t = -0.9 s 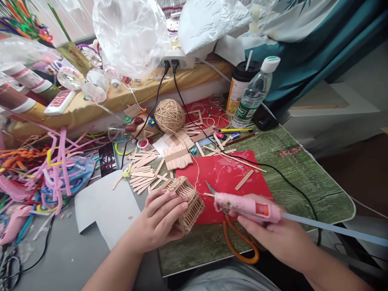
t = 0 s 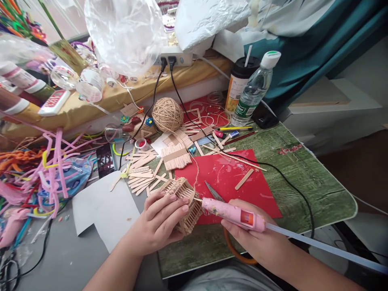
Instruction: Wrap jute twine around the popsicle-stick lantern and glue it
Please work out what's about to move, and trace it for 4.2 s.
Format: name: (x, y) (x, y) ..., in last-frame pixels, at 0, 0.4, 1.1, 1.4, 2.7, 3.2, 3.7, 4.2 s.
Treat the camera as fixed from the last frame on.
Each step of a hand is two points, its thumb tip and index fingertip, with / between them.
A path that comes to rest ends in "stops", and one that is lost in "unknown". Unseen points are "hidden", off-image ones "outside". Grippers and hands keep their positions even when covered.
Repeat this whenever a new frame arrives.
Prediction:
pink hot glue gun: (235, 215) (236, 212) (239, 209) (260, 171) (254, 170) stops
jute twine strand: (197, 171) (197, 171) (197, 171) (197, 171) (201, 167) (206, 165) (204, 165) (203, 167)
left hand: (184, 228)/(187, 209) (185, 227)/(187, 208) (185, 226)/(186, 207) (183, 227)/(182, 205) (182, 232)/(177, 207) (185, 230)/(184, 217) (182, 224)/(181, 207) (183, 221)/(178, 204)
right hand: (222, 218)/(229, 225) (222, 217)/(228, 222) (225, 212)/(232, 219) (251, 178)/(252, 176) (204, 185)/(195, 186) (205, 184)/(197, 184) (202, 185)/(196, 187) (201, 190)/(192, 189)

